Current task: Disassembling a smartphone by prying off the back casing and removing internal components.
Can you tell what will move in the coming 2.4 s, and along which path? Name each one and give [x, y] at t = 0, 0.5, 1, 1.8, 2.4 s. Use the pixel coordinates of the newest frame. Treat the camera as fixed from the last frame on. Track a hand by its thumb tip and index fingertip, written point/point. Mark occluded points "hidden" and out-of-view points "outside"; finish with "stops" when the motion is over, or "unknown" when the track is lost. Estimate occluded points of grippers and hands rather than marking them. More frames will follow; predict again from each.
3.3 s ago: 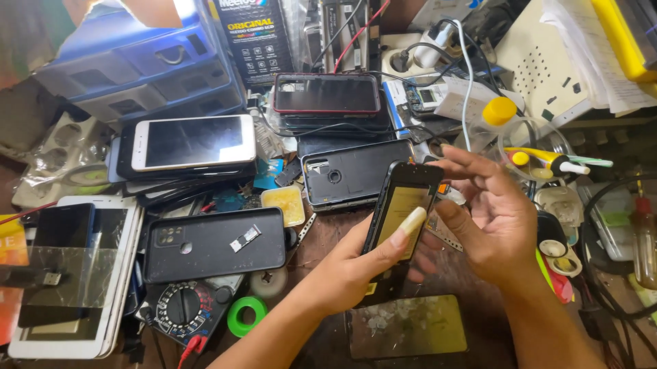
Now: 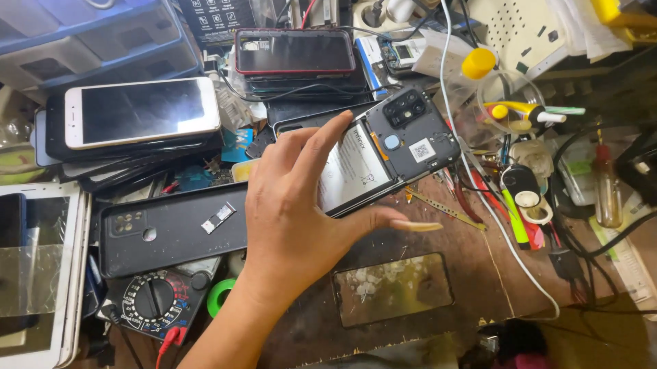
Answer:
black smartphone with exposed battery: [364, 156] [363, 243] [383, 253] [369, 252] [373, 246]
flat black battery with white text: hidden [439, 241] hidden hidden [425, 236]
left hand: [403, 212]/[347, 121] [395, 282]/[356, 203] [409, 290]/[383, 224] [387, 289]/[367, 225] [407, 283]/[387, 224]

